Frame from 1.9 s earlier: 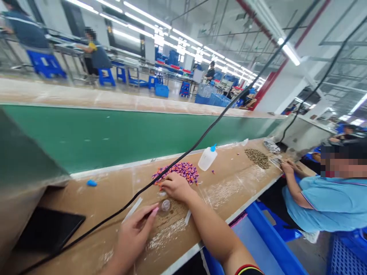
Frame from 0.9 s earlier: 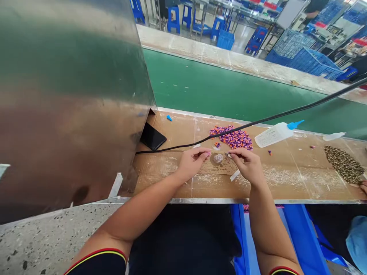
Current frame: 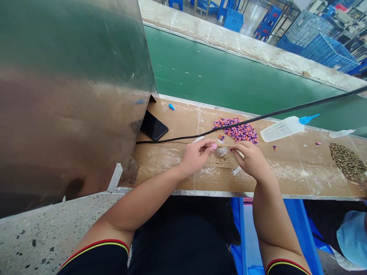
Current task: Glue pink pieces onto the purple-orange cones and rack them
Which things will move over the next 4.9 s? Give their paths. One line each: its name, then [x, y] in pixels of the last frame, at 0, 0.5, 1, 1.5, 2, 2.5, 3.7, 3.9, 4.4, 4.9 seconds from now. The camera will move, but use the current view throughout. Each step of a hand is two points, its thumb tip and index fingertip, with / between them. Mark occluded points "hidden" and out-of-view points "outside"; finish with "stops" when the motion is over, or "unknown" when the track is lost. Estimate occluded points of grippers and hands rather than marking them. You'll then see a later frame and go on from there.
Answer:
small pink piece: [214, 146] [216, 146] [217, 149] [220, 151] [220, 153] [222, 154] [254, 169] [282, 199] [257, 201] [252, 198]
purple-orange cone: [229, 149] [237, 158] [226, 158] [223, 156] [222, 154] [223, 155] [256, 171] [284, 202] [258, 202] [252, 199]
left hand: [215, 147]/[218, 145] [217, 148]/[220, 145] [221, 150]/[218, 149] [223, 150]/[219, 151] [223, 153]/[219, 152] [222, 156]/[223, 154] [218, 162]/[222, 147] [215, 157]/[218, 146] [216, 155]/[219, 151] [218, 154]/[215, 152]
right hand: [233, 150]/[228, 151] [239, 158]/[235, 158] [229, 157]/[225, 156] [224, 158]/[221, 155] [223, 156]/[220, 153] [223, 157]/[222, 155] [250, 171]/[247, 167] [280, 198]/[277, 199] [257, 200]/[256, 199] [251, 195]/[251, 199]

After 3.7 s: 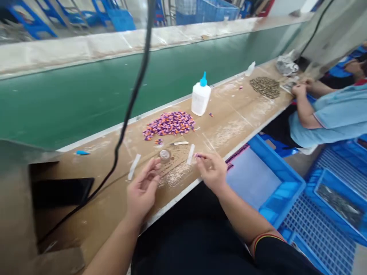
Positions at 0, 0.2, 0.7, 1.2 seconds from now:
small pink piece: [198, 156] [245, 155] [242, 165] [238, 165]
purple-orange cone: [200, 156] [247, 156] [243, 165] [238, 165]
left hand: [166, 174]/[160, 158] [163, 170]/[160, 158] [164, 167]/[165, 161] [165, 165]/[163, 163]
right hand: [195, 160]/[192, 158] [243, 156]/[243, 157] [240, 164]/[240, 164] [235, 164]/[238, 166]

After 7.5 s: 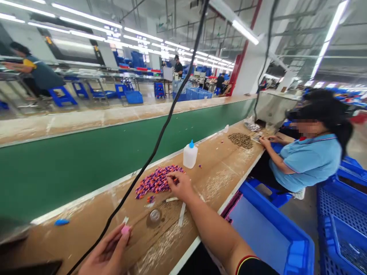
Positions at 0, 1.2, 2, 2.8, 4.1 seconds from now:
small pink piece: [125, 230] [128, 230] [133, 228] [131, 230] [135, 225]
purple-orange cone: hidden [163, 206] [150, 217] [139, 225] [137, 224]
left hand: [132, 227]/[126, 225] [131, 228]/[132, 223] [136, 225]/[137, 220] [129, 230]/[136, 227] [137, 232]/[138, 223]
right hand: [166, 177]/[164, 177] [165, 206]/[165, 209] [151, 217]/[151, 219] [142, 226]/[138, 227] [139, 225]/[134, 230]

